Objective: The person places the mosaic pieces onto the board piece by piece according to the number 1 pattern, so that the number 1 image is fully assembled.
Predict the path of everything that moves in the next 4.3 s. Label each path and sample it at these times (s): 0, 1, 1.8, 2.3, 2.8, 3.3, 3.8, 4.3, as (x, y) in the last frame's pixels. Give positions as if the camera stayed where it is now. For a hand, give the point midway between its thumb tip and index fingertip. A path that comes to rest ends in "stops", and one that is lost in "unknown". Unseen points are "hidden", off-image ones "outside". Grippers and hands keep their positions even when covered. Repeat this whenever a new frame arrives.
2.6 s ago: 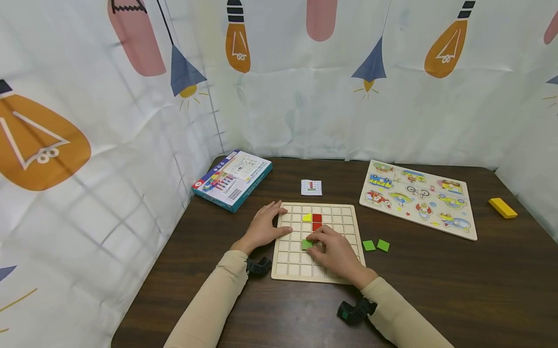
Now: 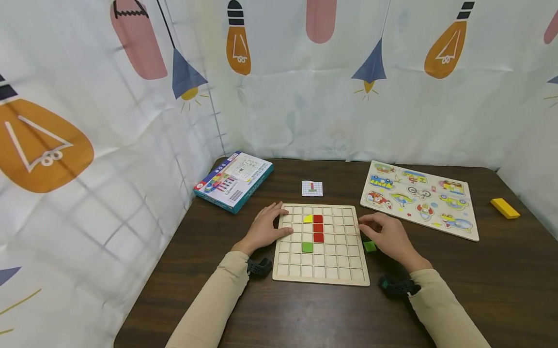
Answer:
green square mosaic tile: (370, 246) (369, 246) (370, 241) (367, 234) (360, 236) (354, 232) (340, 237) (331, 240)
right hand: (354, 226) (365, 242) (365, 244) (361, 237) (353, 239) (347, 237) (333, 241) (322, 245)

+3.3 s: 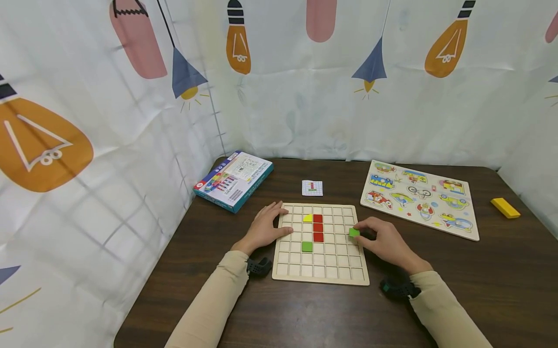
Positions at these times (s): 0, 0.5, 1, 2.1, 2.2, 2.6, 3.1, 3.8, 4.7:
green square mosaic tile: (354, 232) (340, 237) (330, 240) (320, 244) stops
right hand: (347, 236) (333, 241) (322, 245) (311, 248) stops

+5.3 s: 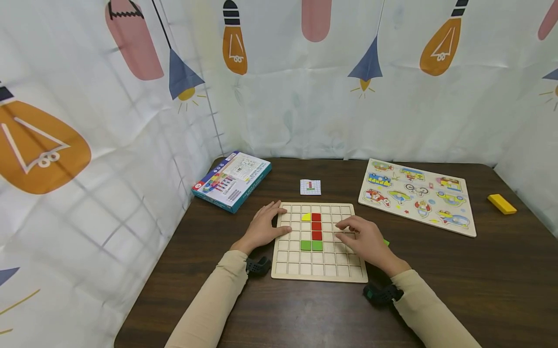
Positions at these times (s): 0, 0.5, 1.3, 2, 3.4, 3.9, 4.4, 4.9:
green square mosaic tile: (385, 243) (385, 243) (385, 243) (385, 243) (371, 233) (364, 231) (357, 231) (347, 235)
right hand: (329, 234) (347, 227) (374, 228) (378, 243) (365, 236) (358, 235) (351, 234) (340, 238)

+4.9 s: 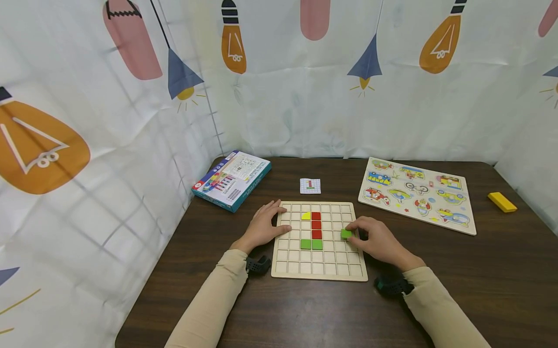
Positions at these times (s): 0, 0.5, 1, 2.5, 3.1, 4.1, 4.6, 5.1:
green square mosaic tile: (346, 234) (339, 236) (334, 240) (329, 244) stops
right hand: (340, 236) (332, 240) (328, 244) (321, 249) stops

